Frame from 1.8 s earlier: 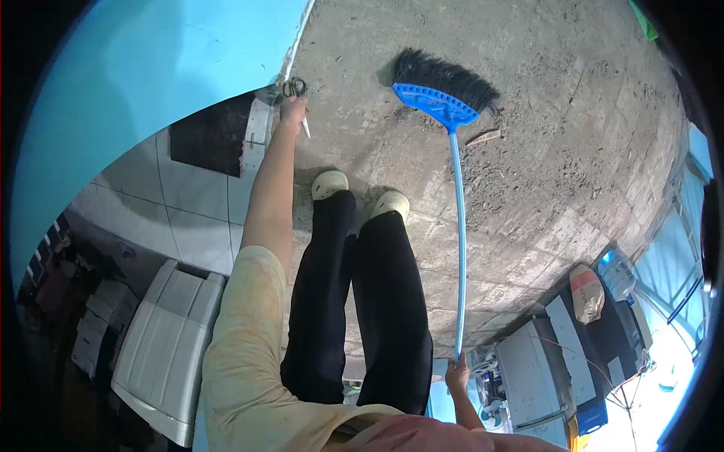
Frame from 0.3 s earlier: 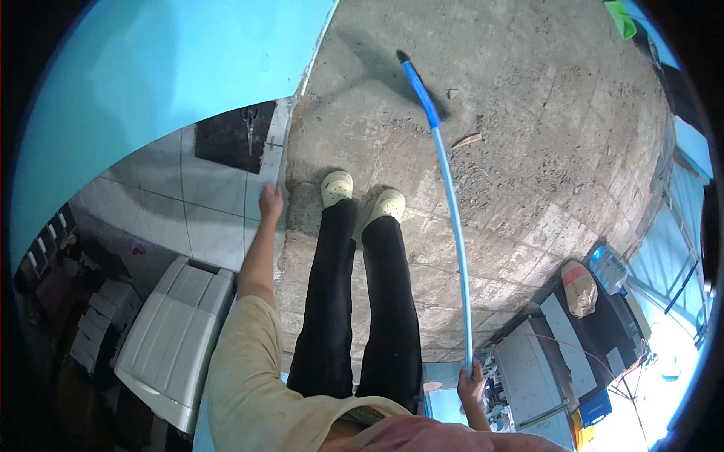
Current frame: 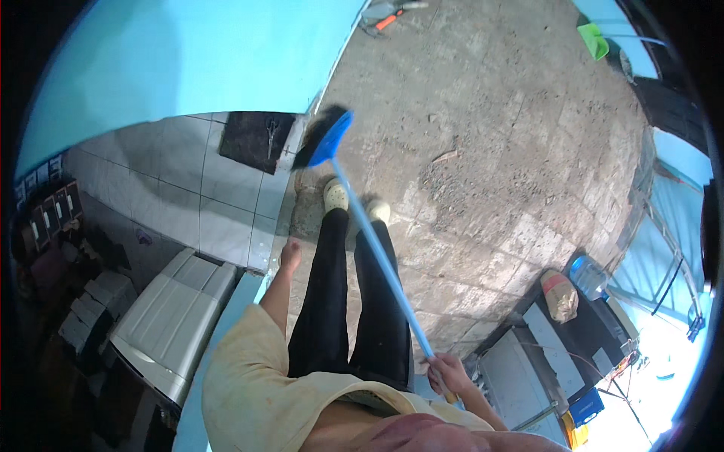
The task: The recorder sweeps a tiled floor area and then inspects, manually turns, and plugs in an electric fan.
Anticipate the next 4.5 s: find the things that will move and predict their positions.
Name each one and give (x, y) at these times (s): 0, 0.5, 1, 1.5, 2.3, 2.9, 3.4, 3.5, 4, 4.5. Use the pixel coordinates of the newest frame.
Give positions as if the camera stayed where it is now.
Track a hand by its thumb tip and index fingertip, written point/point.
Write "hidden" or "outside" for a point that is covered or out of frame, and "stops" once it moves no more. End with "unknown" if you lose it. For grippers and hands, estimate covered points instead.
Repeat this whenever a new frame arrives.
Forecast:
blue broom with black bristles: (356, 209) (376, 260) (340, 291) (344, 266) (417, 242) (441, 242) (408, 231) (447, 228) (359, 280) (489, 228)
left hand: (299, 245)/(297, 242) (293, 319)/(292, 314) (297, 345)/(296, 338) (292, 353)/(294, 350) (279, 346)/(279, 340) (282, 349)/(282, 343) (285, 350)/(285, 345) (284, 350)/(285, 346) (298, 349)/(285, 343) (296, 349)/(295, 347)
right hand: (434, 359)/(426, 365) (423, 330)/(423, 336) (378, 316)/(380, 319) (380, 297)/(382, 301) (412, 297)/(415, 298) (433, 285)/(435, 286) (438, 266)/(440, 270) (452, 264)/(455, 268) (418, 310)/(418, 311) (472, 272)/(474, 275)

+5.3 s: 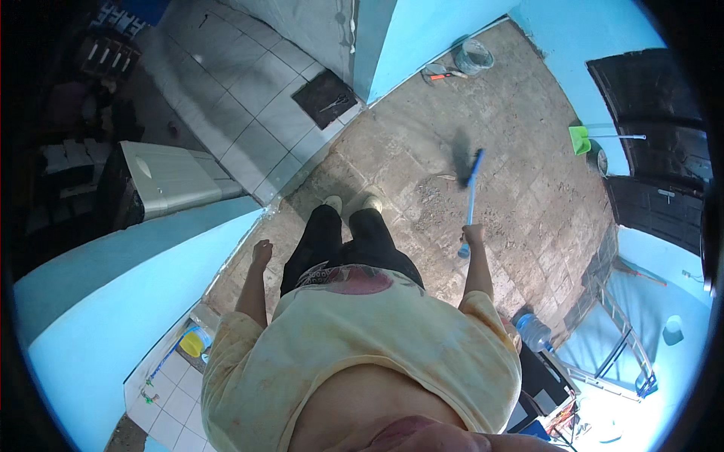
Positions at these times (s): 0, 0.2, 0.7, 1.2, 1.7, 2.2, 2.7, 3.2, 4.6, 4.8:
blue broom with black bristles: (471, 198) (462, 185) (407, 197) (435, 181) (420, 196) (454, 187) (398, 195) (472, 189) (420, 115) (447, 135)
left hand: (270, 244)/(269, 241) (273, 257)/(272, 259) (270, 244)/(269, 239) (272, 252)/(271, 253) (269, 235)/(268, 232) (273, 249)/(269, 249) (277, 226)/(276, 220) (274, 244)/(272, 245) (274, 193)/(275, 191) (269, 159)/(268, 155)
right hand: (463, 227)/(464, 231) (454, 227)/(455, 231) (432, 235)/(430, 238) (428, 228)/(430, 230) (441, 235)/(441, 239) (441, 226)/(442, 227) (419, 234)/(420, 233) (451, 220)/(453, 222) (429, 154)/(427, 155) (447, 163)/(445, 166)

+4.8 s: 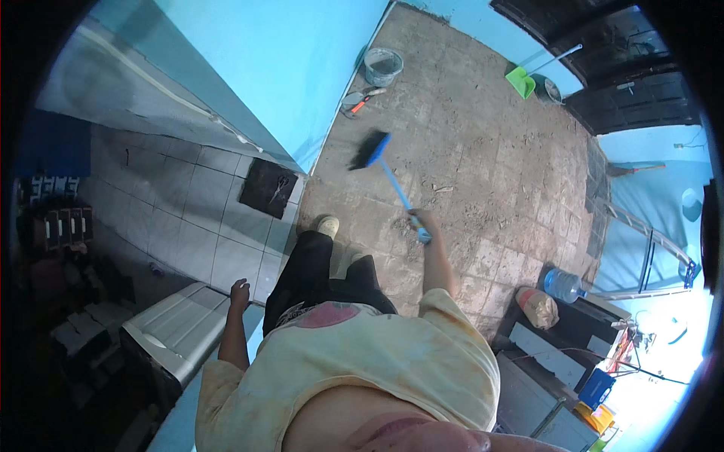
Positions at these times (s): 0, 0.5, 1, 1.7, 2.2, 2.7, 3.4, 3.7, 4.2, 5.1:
blue broom with black bristles: (394, 181) (389, 171) (417, 192) (361, 193) (422, 195) (368, 237) (400, 384) (369, 400) (409, 316) (376, 358)
left hand: (248, 285)/(246, 279) (255, 261)/(254, 257) (241, 262)/(240, 263) (250, 247)/(250, 243) (247, 250)/(246, 252) (256, 247)/(256, 243) (266, 281)/(265, 280) (272, 272)/(270, 272) (173, 215)/(172, 214) (274, 243)/(276, 239)
right hand: (406, 210)/(405, 213) (393, 219)/(394, 221) (426, 230)/(428, 234) (377, 238)/(377, 238) (404, 242)/(407, 245) (377, 271)/(379, 274) (369, 407)/(370, 406) (356, 400)/(355, 400) (387, 312)/(386, 311) (352, 374)/(349, 375)

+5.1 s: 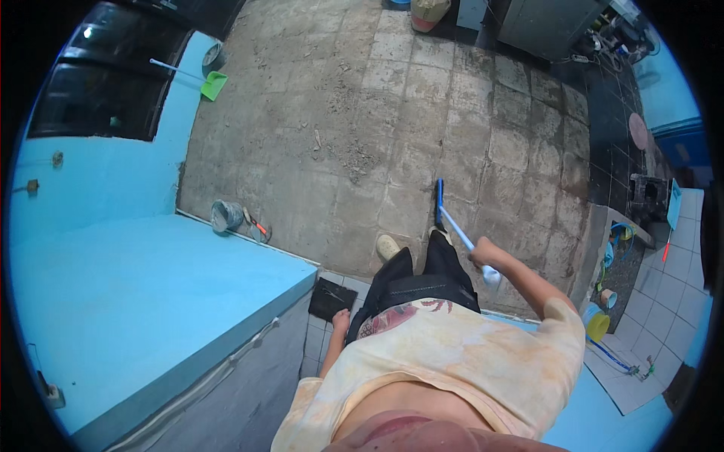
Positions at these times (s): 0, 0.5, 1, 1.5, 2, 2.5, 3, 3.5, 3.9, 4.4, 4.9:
blue broom with black bristles: (454, 224) (389, 187) (359, 149) (427, 212) (419, 207) (383, 186) (367, 173) (377, 188) (329, 142) (491, 145) (431, 118)
left hand: (348, 312)/(347, 308) (344, 330)/(344, 328) (338, 320)/(337, 317) (337, 316)/(336, 313) (340, 316)/(339, 314) (333, 333)/(333, 331) (333, 328)/(333, 325) (334, 333)/(334, 330) (330, 321)/(330, 319) (325, 271)/(326, 269) (338, 241)/(337, 239)
right hand: (471, 256)/(475, 257) (378, 219)/(383, 219) (382, 185)/(383, 189) (475, 264)/(472, 263) (465, 257)/(462, 254) (421, 236)/(418, 231) (413, 218)/(410, 215) (414, 232)/(414, 230) (367, 181)/(370, 184) (500, 196)/(503, 197) (412, 153)/(417, 153)

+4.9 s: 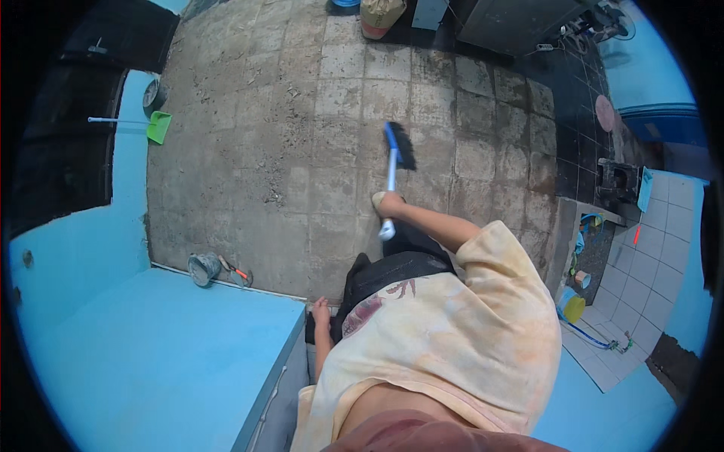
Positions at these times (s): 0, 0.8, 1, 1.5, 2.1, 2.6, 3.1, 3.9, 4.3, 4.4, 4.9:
blue broom with black bristles: (393, 167) (371, 128) (426, 124) (285, 160) (395, 149) (275, 169) (396, 141) (325, 136) (444, 113) (409, 124) (324, 110)
left hand: (325, 304)/(323, 300) (338, 300)/(336, 297) (339, 298)/(336, 295) (335, 295)/(333, 293) (343, 295)/(341, 292) (336, 300)/(335, 297) (339, 294)/(338, 292) (336, 291)/(334, 290) (331, 280)/(329, 278) (329, 279)/(326, 276) (320, 265)/(322, 264)
right hand: (379, 211)/(383, 208) (416, 174)/(416, 168) (427, 162)/(432, 161) (318, 181)/(320, 180) (408, 187)/(414, 184) (315, 185)/(317, 187) (421, 183)/(424, 180) (396, 161)/(389, 157) (439, 147)/(441, 146) (409, 158)/(410, 157) (389, 141)/(385, 140)

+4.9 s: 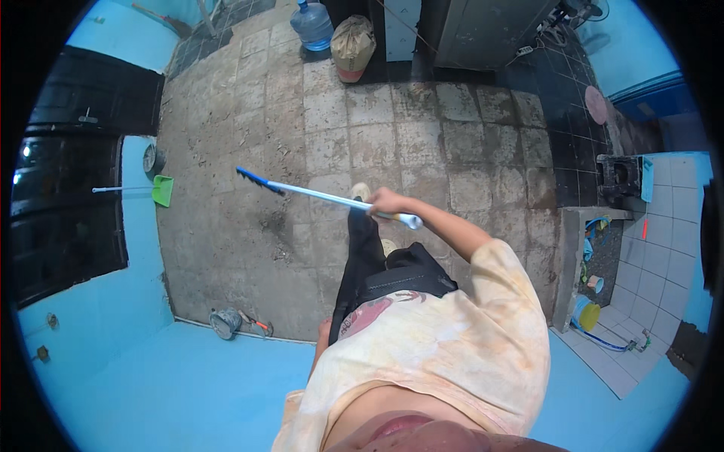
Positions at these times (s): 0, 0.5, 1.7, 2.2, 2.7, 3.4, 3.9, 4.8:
blue broom with black bristles: (305, 192) (467, 119) (412, 58) (323, 92) (379, 67) (360, 97) (341, 85) (365, 90)
left hand: (333, 317)/(336, 316) (317, 270)/(318, 271) (340, 214)/(339, 214) (358, 251)/(357, 250) (353, 234)/(355, 236) (357, 227)/(354, 228) (361, 224)/(359, 226) (376, 236)/(374, 237)
right hand: (372, 212)/(369, 210) (470, 147)/(473, 149) (449, 74)/(450, 77) (348, 101)/(352, 105) (441, 75)/(442, 78) (379, 113)/(381, 114) (417, 89)/(413, 93) (372, 113)/(376, 114)

